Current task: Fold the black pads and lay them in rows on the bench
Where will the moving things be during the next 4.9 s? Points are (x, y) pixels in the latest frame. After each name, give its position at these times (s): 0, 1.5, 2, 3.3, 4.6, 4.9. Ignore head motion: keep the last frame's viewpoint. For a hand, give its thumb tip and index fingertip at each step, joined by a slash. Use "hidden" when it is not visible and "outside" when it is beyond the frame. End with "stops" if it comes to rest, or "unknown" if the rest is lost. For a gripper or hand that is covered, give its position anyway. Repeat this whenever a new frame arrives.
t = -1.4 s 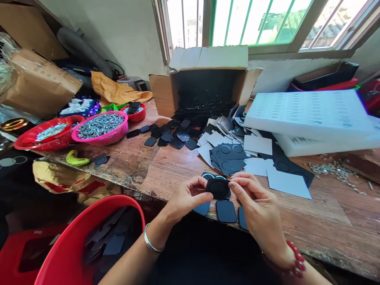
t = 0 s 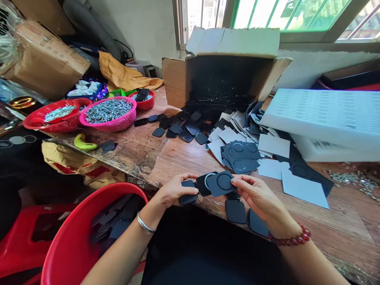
black hinged folding stand: (197, 188) (201, 198) (201, 197) (202, 199) (206, 204) (205, 218)
black ring-embossed adhesive pad: (221, 184) (214, 191) (214, 191) (215, 192) (218, 197) (216, 208)
left hand: (201, 193)/(198, 178) (206, 194)/(206, 189) (207, 192)/(206, 188) (206, 193)/(208, 189) (210, 198)/(213, 193) (209, 210)/(214, 206)
right hand: (231, 179)/(230, 180) (221, 185)/(224, 189) (221, 186)/(227, 193) (226, 190)/(228, 196) (227, 191)/(235, 195) (217, 186)/(221, 201)

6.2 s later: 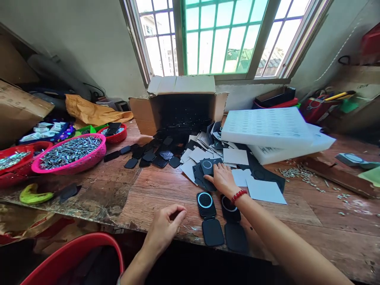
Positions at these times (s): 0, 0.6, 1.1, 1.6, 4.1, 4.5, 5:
black hinged folding stand: (209, 219) (209, 219) (209, 219) (209, 219) (170, 207) (169, 207) (166, 208)
black ring-embossed adhesive pad: hidden (175, 200) (161, 204) (139, 238) (255, 247) (192, 226) (192, 195)
black ring-embossed adhesive pad: hidden (180, 182) (173, 190) (159, 186) (145, 246) (157, 240) (172, 232)
pad backing sheet: (208, 169) (175, 196) (167, 204) (153, 197) hidden hidden hidden
left hand: (187, 210)/(188, 214) (178, 192)/(176, 188) (169, 203)/(171, 197) (151, 194)/(155, 201) (161, 225)/(172, 210) unknown
right hand: (205, 174)/(212, 167) (193, 199)/(178, 190) (170, 193)/(170, 198) (150, 254)/(142, 264) (274, 252)/(261, 238) (205, 218)/(197, 211) (195, 202)/(201, 204)

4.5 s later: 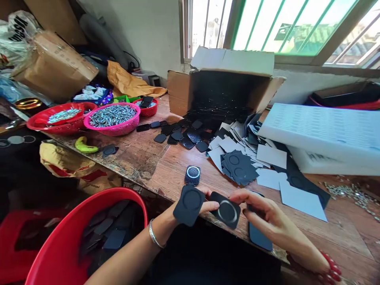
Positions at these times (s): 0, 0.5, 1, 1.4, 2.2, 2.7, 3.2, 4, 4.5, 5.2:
black hinged folding stand: (193, 186) (191, 186) (192, 186) (225, 216) (225, 224) (224, 223) (223, 222) (223, 220) (223, 220) (225, 223)
black ring-embossed adhesive pad: (225, 210) (222, 182) (241, 196) (243, 209) (239, 217) (238, 216) (237, 216) (235, 214) (235, 214) (235, 217)
black ring-embossed adhesive pad: (180, 211) (197, 209) (177, 192) (194, 208) (195, 211) (195, 210) (194, 210) (196, 215) (196, 221) (194, 223)
right hand: (241, 207)/(231, 198) (227, 190)/(230, 192) (248, 200)/(247, 202) (251, 205)/(257, 218) (246, 210)/(252, 222) (245, 210)/(254, 223) (244, 209)/(254, 224) (244, 210)/(248, 222) (245, 212)/(249, 224) (247, 213)/(251, 227)

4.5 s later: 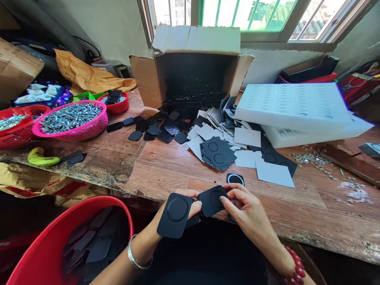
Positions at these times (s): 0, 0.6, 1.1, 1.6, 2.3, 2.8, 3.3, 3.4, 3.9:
black hinged folding stand: (200, 209) (202, 212) (198, 208) (198, 209) (172, 219) hidden hidden hidden hidden
black ring-embossed adhesive pad: (213, 200) (213, 203) (209, 199) (210, 199) (182, 205) hidden hidden hidden hidden
black ring-embossed adhesive pad: (175, 215) (174, 218) (170, 217) (170, 217) (141, 226) (132, 220) (124, 214) (153, 216) (205, 208)
left hand: (204, 204)/(206, 208) (204, 207)/(209, 207) (202, 204)/(205, 204) (201, 204)/(205, 206) (173, 207)/(176, 214) unknown
right hand: (222, 196)/(226, 207) (224, 197)/(228, 209) (220, 194)/(223, 206) (214, 194)/(226, 198) (202, 180)/(200, 197) (243, 179)/(243, 180) (240, 169)/(238, 172) (241, 173)/(239, 175) (239, 218)/(240, 191)

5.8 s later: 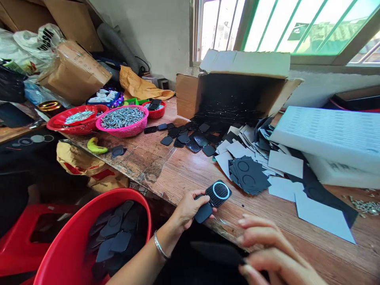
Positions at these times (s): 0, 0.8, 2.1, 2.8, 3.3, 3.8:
black hinged folding stand: (211, 203) (226, 223) (223, 223) (223, 226) (197, 210) (173, 195)
black ring-embossed adhesive pad: (218, 253) (240, 213) (237, 214) (237, 216) (209, 199) (184, 184)
left hand: (216, 199)/(214, 198) (231, 218)/(228, 215) (231, 215)/(224, 214) (225, 217)/(225, 216) unknown
right hand: (242, 252)/(244, 262) (255, 210)/(254, 219) (250, 208)/(253, 222) (246, 212)/(247, 220) unknown

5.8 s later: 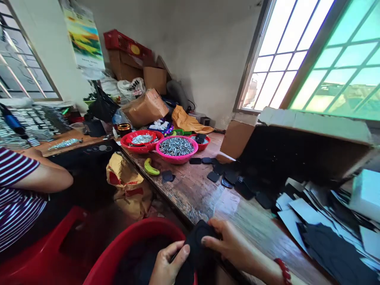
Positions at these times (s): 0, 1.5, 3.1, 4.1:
black hinged folding stand: hidden hidden (257, 206) (286, 271)
black hinged folding stand: hidden hidden (238, 197) (229, 206)
left hand: (191, 245)/(195, 249) (207, 223)/(202, 222) (227, 194)/(226, 190) (224, 202)/(234, 201)
right hand: (200, 239)/(205, 243) outside unknown

